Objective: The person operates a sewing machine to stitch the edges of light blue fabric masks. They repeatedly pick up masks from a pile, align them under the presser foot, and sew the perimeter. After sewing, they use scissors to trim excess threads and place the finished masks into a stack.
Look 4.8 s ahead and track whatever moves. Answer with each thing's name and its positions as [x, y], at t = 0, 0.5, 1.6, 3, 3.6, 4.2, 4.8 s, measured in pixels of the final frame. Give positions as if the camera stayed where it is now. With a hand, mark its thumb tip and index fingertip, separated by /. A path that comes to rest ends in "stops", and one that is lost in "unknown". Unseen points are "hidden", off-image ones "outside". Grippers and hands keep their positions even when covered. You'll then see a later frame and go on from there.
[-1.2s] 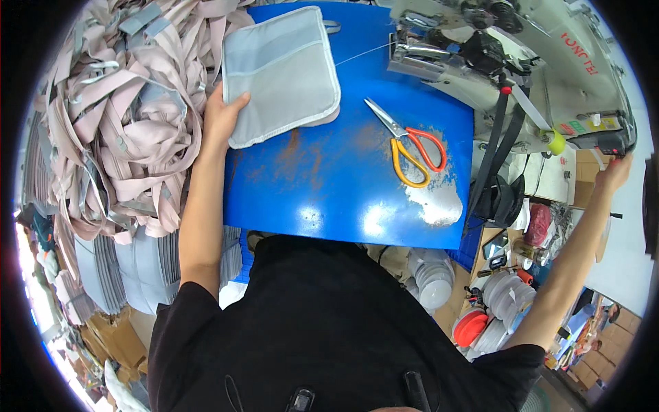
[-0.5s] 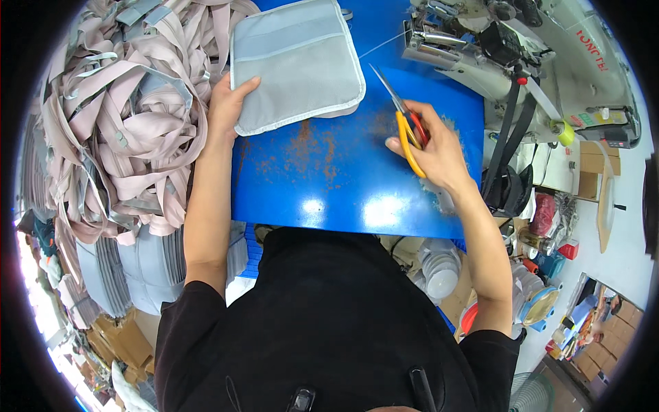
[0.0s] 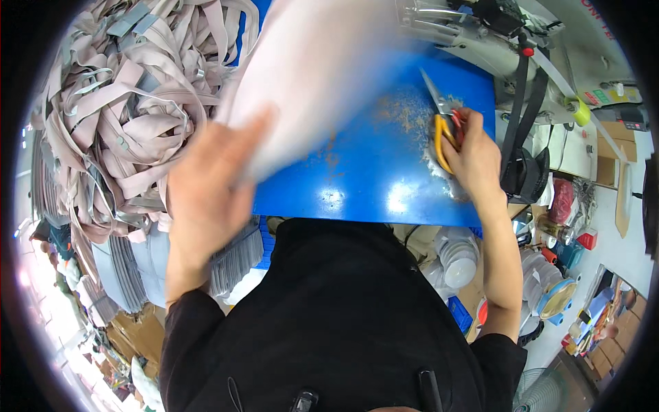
pink and gray padded fabric panel: [309, 77] [328, 178] [332, 159] [308, 142] [313, 101] [330, 138] [363, 151]
light blue fabric panel: hidden hidden [109, 278] [337, 220] [313, 178] [337, 203] [344, 203]
left hand: [235, 163]/[263, 117] [273, 119]/[269, 108] [117, 266]/[101, 270] [269, 160]/[271, 176] [273, 108]/[270, 107] [277, 146]/[276, 139] [283, 163]/[275, 156]
right hand: [443, 137]/[463, 112] [377, 116]/[381, 102] [375, 95]/[386, 87] [360, 181]/[371, 182] [333, 113]/[340, 106] [390, 159]/[402, 152] [397, 167]/[420, 158]

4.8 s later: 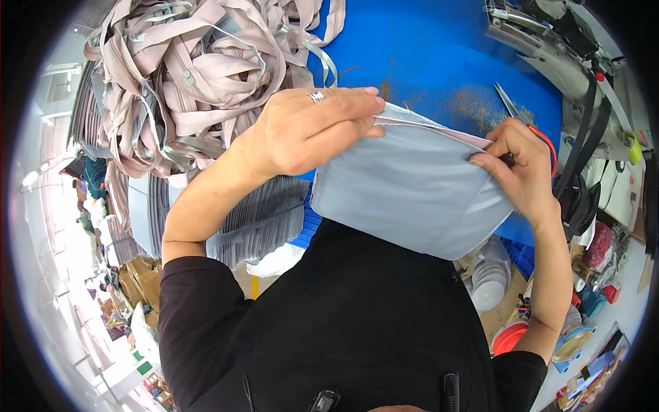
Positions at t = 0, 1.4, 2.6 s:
light blue fabric panel: [410, 191] [395, 128] [401, 70]
left hand: [368, 129]/[364, 117] outside outside
right hand: [473, 162]/[497, 159] [500, 129]/[502, 128] [498, 44]/[481, 53]

